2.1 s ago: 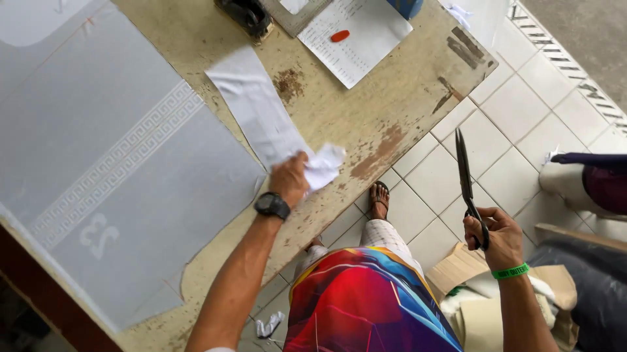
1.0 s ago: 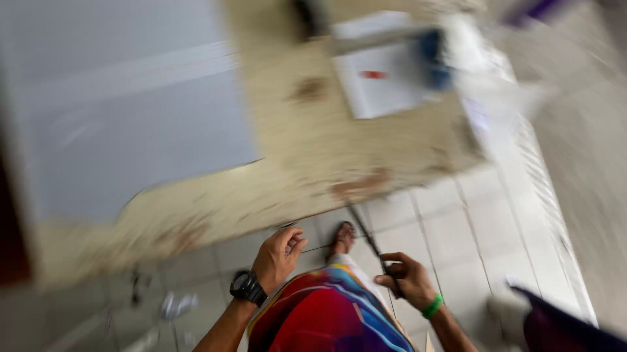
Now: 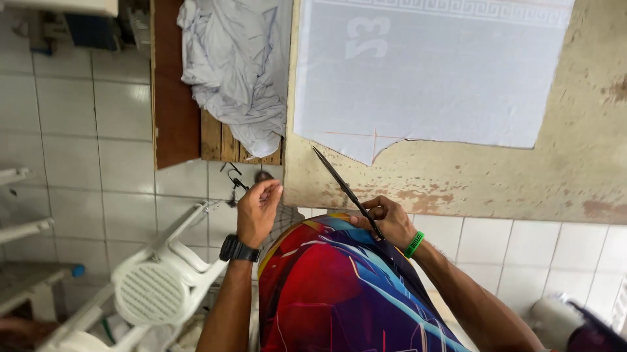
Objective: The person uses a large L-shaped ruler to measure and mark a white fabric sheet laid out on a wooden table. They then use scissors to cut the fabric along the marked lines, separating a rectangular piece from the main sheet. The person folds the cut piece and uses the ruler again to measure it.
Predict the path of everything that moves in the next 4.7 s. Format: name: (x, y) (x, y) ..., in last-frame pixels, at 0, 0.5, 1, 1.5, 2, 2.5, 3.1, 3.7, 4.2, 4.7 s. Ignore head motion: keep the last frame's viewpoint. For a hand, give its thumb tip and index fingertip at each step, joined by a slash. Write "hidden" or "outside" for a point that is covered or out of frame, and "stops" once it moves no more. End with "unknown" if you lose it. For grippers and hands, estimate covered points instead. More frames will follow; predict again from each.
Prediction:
black tailor scissors: (351, 196) (309, 177) (302, 176) (301, 172) (302, 144) (304, 115) (306, 87) (307, 52) (308, 12) outside
white printed fabric sheet: (426, 68) (426, 68) (366, 98) (365, 94) (369, 87) (369, 79) (383, 72) (385, 62) (410, 45) (410, 45)
narrow white fabric strip: hidden hidden hidden hidden hidden hidden (293, 100) (291, 100) (294, 91) (293, 84)
left hand: (280, 187)/(277, 183) (282, 119)/(285, 136) (298, 129)/(295, 135) (299, 129)/(294, 136) (297, 130)/(294, 136) (294, 130)/(292, 137) (295, 132)/(292, 139) (297, 134)/(291, 143) stops
right hand: (352, 221)/(363, 209) (328, 191)/(305, 202) (287, 200)/(305, 195) (288, 192)/(302, 193) (288, 166)/(303, 170) (291, 136)/(304, 142) (293, 108)/(307, 119) (293, 74)/(307, 91) (293, 31)/(309, 58) (291, 2)/(310, 27)

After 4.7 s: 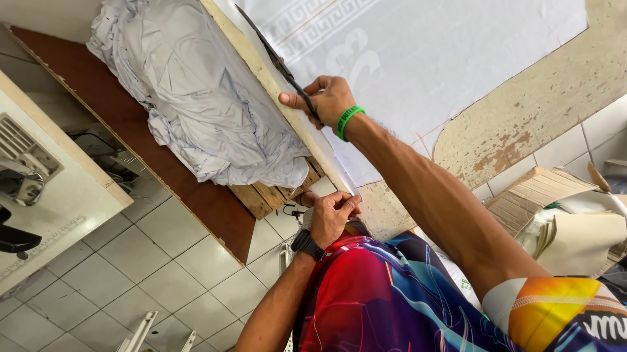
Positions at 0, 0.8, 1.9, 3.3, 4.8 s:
black tailor scissors: (280, 65) (260, 36) outside outside hidden
narrow white fabric strip: (323, 152) (321, 143) (312, 126) (302, 103) (307, 87)
left hand: (359, 194)/(359, 207) (361, 199)/(359, 208) (363, 200)/(360, 209) (365, 204)/(359, 212) (375, 217)/(370, 217)
right hand: (281, 99)/(304, 96) (256, 61)/(289, 68) outside/(256, 21) outside unknown

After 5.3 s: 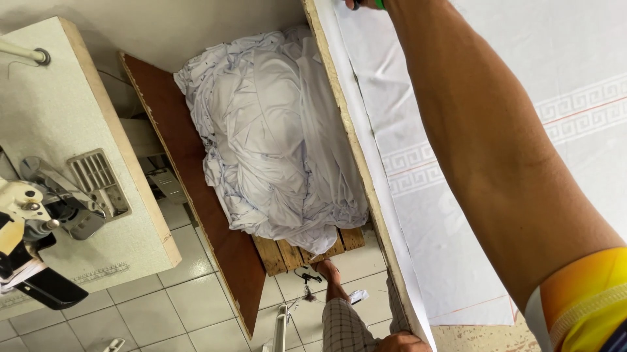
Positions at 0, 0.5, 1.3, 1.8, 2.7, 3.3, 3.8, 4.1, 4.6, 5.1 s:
white printed fabric sheet: (558, 108) (558, 108) (558, 108) (558, 108) (558, 108) (558, 108) (558, 108) (558, 108) (558, 108) (555, 166)
narrow white fabric strip: (373, 175) (372, 173) (444, 292) outside outside hidden hidden hidden hidden hidden

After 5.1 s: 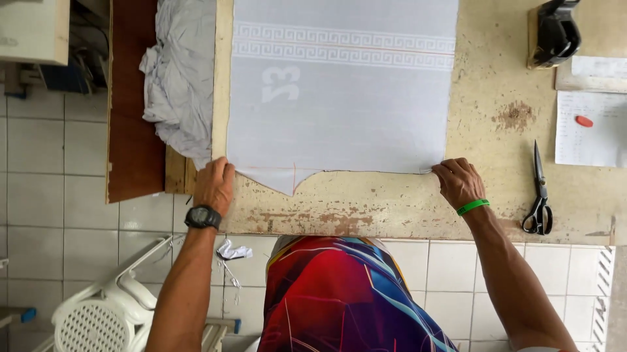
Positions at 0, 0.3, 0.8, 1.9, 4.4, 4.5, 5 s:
white printed fabric sheet: (341, 83) (331, 98) (329, 143) (334, 111) stops
orange tailor's chalk: (584, 121) (584, 121) (584, 121) (584, 121) hidden hidden (548, 36)
left hand: (232, 174)/(230, 170) (226, 205)/(226, 204) (147, 234)/(152, 243) (278, 126)/(279, 119) unknown
right hand: (437, 171)/(435, 171) (436, 186)/(437, 184) (544, 259)/(535, 264) (409, 153)/(410, 151) (573, 138)/(569, 120) (575, 133)/(569, 116) (545, 40)/(548, 31)

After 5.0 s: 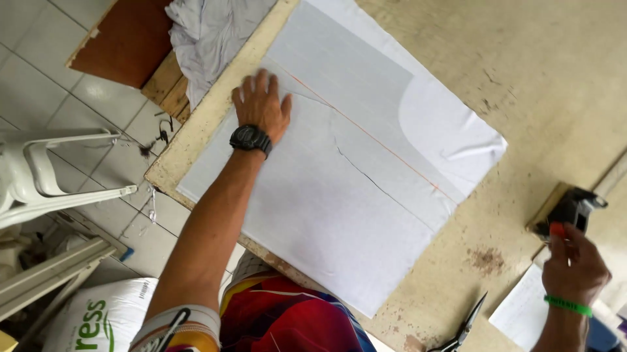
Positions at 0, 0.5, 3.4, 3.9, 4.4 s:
orange tailor's chalk: (556, 230) (262, 17) hidden hidden hidden
L-shaped metal ruler: (609, 178) (609, 178) outside (535, 202) (314, 114)
left hand: (290, 98)/(274, 77) (325, 72)/(307, 49) unknown
right hand: (552, 232)/(559, 227) (288, 34)/(281, 24) (604, 304)/(618, 281) unknown

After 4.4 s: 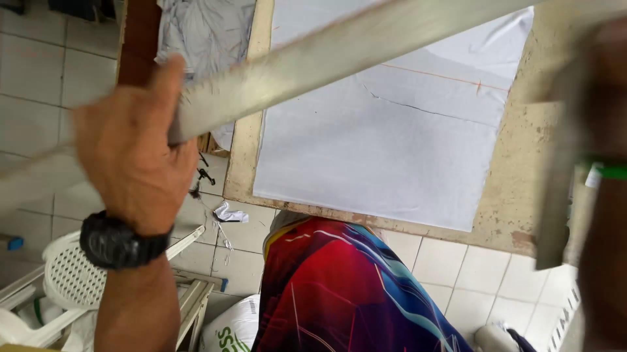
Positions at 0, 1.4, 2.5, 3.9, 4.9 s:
L-shaped metal ruler: (343, 51) (287, 45) (267, 6) outside outside
left hand: (186, 87)/(180, 59) (207, 103)/(198, 75) (214, 88)/(202, 57) (260, 50)/(256, 19) (308, 50)/(290, 19)
right hand: outside/(620, 71) (343, 114)/(360, 87) (352, 75)/(362, 54) (352, 48)/(358, 30) (375, 121)/(395, 98)

